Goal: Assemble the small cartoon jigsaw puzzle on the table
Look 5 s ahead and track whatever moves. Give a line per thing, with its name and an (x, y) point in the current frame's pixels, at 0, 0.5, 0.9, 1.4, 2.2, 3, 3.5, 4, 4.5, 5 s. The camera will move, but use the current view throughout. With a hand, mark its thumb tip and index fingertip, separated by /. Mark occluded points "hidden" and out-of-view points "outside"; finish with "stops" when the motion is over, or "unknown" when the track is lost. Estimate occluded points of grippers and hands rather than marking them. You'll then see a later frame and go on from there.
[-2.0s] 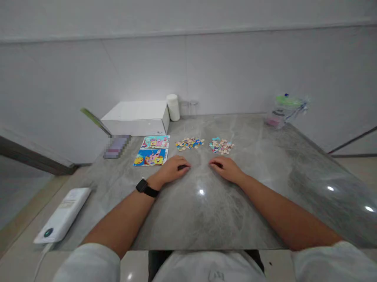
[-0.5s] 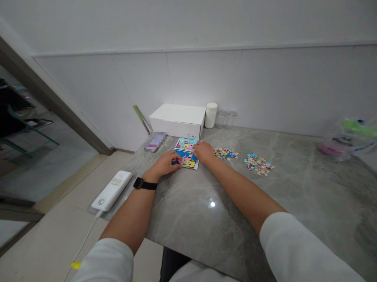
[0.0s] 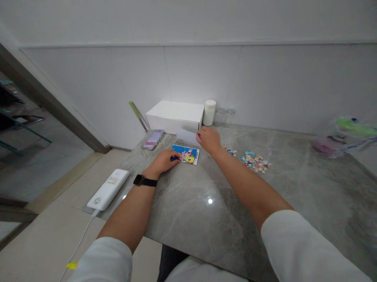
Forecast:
dark blue cartoon picture card: (186, 154) (187, 148) (188, 144) stops
light blue cartoon picture card: (188, 137) (189, 151) (185, 163) (184, 159) (183, 157) stops
pile of pastel jigsaw pieces: (256, 162) (256, 162) (256, 162) (256, 162) (256, 162) (256, 161) (255, 163) (264, 169) (274, 176) (279, 180)
right hand: (198, 136)/(199, 137) (202, 154)/(202, 157) (191, 175)/(190, 173) (190, 179)/(189, 170) (190, 179)/(188, 169) (246, 151)/(246, 145) (241, 162)/(241, 152) (255, 172)/(250, 163) (258, 169)/(254, 161) (261, 175)/(254, 173)

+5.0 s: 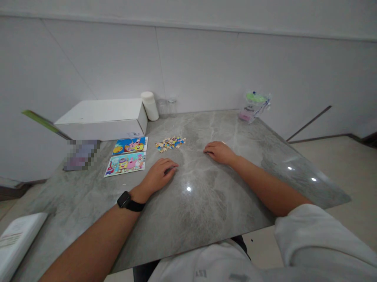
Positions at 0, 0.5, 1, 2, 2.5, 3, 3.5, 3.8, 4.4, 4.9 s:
light blue jigsaw piece: hidden hidden hidden (197, 141) (179, 157) (177, 162) stops
left hand: (175, 169)/(179, 168) (176, 168)/(179, 168) (175, 169)/(178, 168) (174, 169)/(179, 167) (173, 166)/(173, 161) stops
right hand: (208, 153)/(203, 153) (216, 156)/(213, 157) (212, 141)/(210, 139) (199, 144)/(198, 144) (181, 155)/(181, 156) (178, 161)/(179, 157) (179, 161)/(176, 158) (178, 165)/(176, 161) stops

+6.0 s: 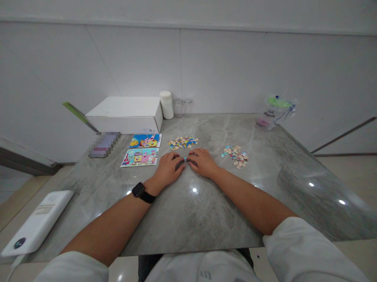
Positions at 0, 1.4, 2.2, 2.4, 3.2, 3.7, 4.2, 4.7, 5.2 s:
light blue jigsaw piece: hidden (224, 154) (219, 157) (208, 157) (187, 159) (180, 155) (182, 159) stops
left hand: (184, 166)/(185, 161) (177, 160)/(176, 158) (178, 161)/(178, 157) (179, 162)/(180, 157) (187, 164)/(186, 166) (177, 157)/(178, 159) (181, 160)/(180, 162) (178, 162)/(180, 160) (180, 164)/(185, 163)
right hand: (189, 163)/(186, 160) (227, 148)/(226, 148) (221, 160)/(219, 157) (209, 159)/(208, 157) (190, 162)/(190, 161) (196, 159)/(191, 157) (190, 164)/(186, 162) stops

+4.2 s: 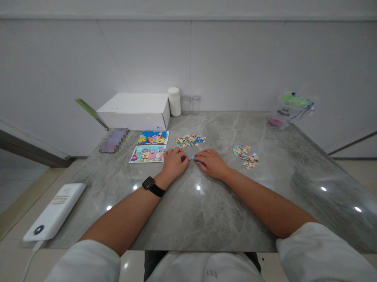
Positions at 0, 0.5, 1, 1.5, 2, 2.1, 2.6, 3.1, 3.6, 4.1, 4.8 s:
left hand: (188, 157)/(187, 160) (186, 160)/(187, 158) (188, 162)/(192, 161) (188, 163)/(193, 162) (190, 164)/(196, 163) (191, 164)/(196, 163) (192, 164)/(197, 163) (191, 164)/(195, 161) stops
right hand: (197, 163)/(193, 160) (197, 163)/(192, 161) (198, 164)/(192, 161) (197, 159)/(196, 156) (198, 160)/(197, 158) (198, 159)/(197, 158) (198, 160)/(197, 159) (198, 160)/(196, 160) (199, 159)/(196, 158) (204, 153)/(199, 148) (243, 142)/(246, 143)

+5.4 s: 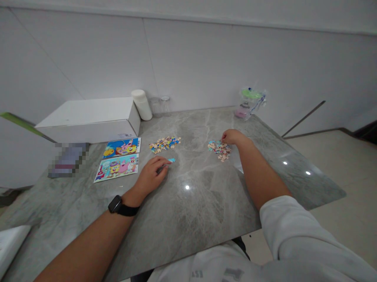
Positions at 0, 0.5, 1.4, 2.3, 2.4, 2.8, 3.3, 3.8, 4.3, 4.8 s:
left hand: (167, 166)/(171, 164) (170, 165)/(172, 162) (203, 156)/(203, 157) (207, 164)/(210, 162) (208, 164)/(212, 161) (203, 155)/(207, 151) (211, 147)/(212, 147) (204, 145)/(203, 146) (208, 146)/(209, 145) (206, 144)/(206, 143)
right hand: (224, 143)/(223, 142) (217, 136)/(217, 136) (210, 149)/(209, 148) (217, 152)/(213, 151) (216, 149)/(213, 146) (215, 147)/(215, 146) (216, 149)/(215, 146) (217, 146)/(217, 146) (232, 142)/(229, 141) (228, 143)/(225, 143)

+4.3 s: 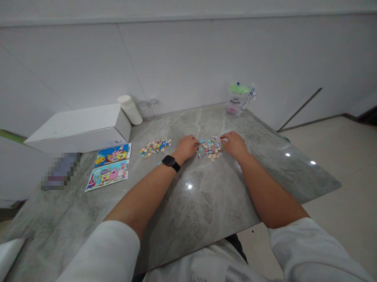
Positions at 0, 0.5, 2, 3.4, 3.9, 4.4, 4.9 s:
light blue jigsaw piece: (199, 145) (197, 144) (179, 145) (157, 159) (160, 160) (162, 164) (168, 160)
left hand: (198, 146)/(200, 145) (197, 144)/(197, 143) (179, 144)/(177, 144) (155, 160)/(157, 158) (158, 162)/(158, 157) (160, 164)/(160, 158) (155, 163)/(157, 157)
right hand: (222, 140)/(220, 139) (218, 141)/(216, 141) (216, 142)/(213, 139) (196, 144)/(193, 141) (166, 165)/(160, 162) (166, 168)/(163, 167) (170, 162)/(168, 162)

